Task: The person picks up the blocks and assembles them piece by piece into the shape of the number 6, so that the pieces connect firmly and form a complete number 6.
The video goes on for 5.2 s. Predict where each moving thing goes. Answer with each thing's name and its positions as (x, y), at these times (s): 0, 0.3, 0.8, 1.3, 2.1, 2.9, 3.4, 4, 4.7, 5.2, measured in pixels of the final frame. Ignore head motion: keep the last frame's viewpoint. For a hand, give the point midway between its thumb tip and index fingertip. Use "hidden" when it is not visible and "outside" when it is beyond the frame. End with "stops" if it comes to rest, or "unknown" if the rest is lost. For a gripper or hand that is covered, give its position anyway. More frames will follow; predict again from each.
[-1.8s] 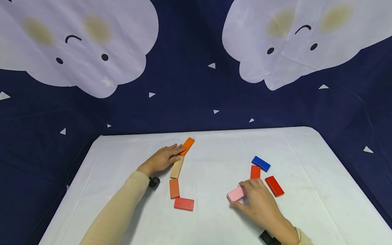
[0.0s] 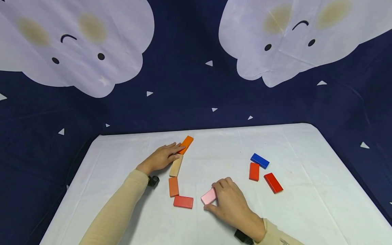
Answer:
right hand: (209, 199) (206, 200) (203, 202) (203, 203) (207, 197) (236, 178) (249, 170) (255, 169) (255, 172) (254, 173)

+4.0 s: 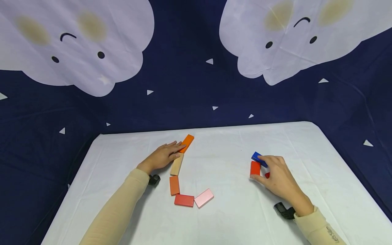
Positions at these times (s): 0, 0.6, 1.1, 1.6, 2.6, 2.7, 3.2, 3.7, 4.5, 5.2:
coral red block: (255, 169) (255, 170) (254, 171) (253, 170) (247, 169) (245, 170) (239, 171) (232, 174) (224, 179) (219, 182)
right hand: (256, 168) (256, 170) (254, 172) (253, 170) (247, 170) (246, 170) (239, 171) (232, 174) (224, 179) (219, 183)

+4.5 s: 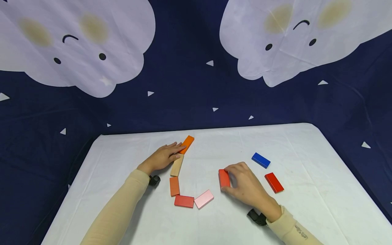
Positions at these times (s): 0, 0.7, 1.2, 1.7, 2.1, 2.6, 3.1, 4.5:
coral red block: (224, 180) (219, 183) (217, 183) stops
right hand: (224, 180) (219, 184) (216, 185) (217, 185) (217, 185) (218, 184) (236, 177) (269, 182)

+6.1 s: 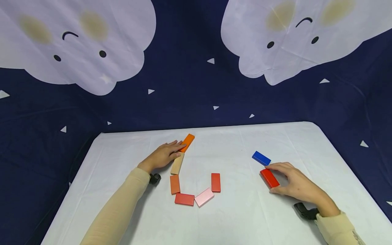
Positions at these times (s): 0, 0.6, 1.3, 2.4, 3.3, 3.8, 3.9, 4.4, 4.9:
deep red block: (269, 178) (258, 175) (243, 171) (225, 168) (216, 165) (213, 165) stops
right hand: (268, 180) (257, 177) (242, 172) (224, 169) (215, 165) (212, 165) stops

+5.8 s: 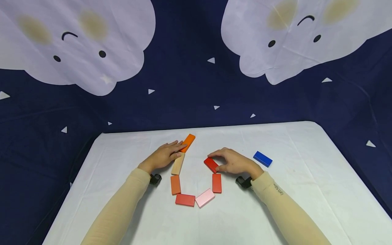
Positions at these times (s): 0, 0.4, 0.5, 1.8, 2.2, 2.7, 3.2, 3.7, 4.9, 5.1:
blue block: (263, 159) (263, 159) (263, 159) (263, 159) (263, 159) (262, 158) (262, 159) (262, 158) (250, 156) (247, 156)
right hand: (213, 163) (213, 164) (213, 164) (235, 159) (250, 157) (261, 157) (262, 158) (263, 157) (251, 155) (247, 155)

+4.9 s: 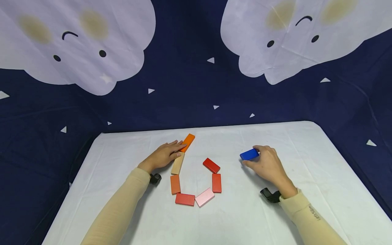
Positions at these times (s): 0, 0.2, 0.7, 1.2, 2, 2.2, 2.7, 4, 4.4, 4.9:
blue block: (249, 155) (246, 155) (235, 155) (223, 155) (202, 160) (198, 162) (190, 166) (187, 172) stops
right hand: (250, 154) (247, 155) (236, 155) (223, 155) (202, 161) (198, 162) (190, 167) (198, 159) (212, 162) (211, 166)

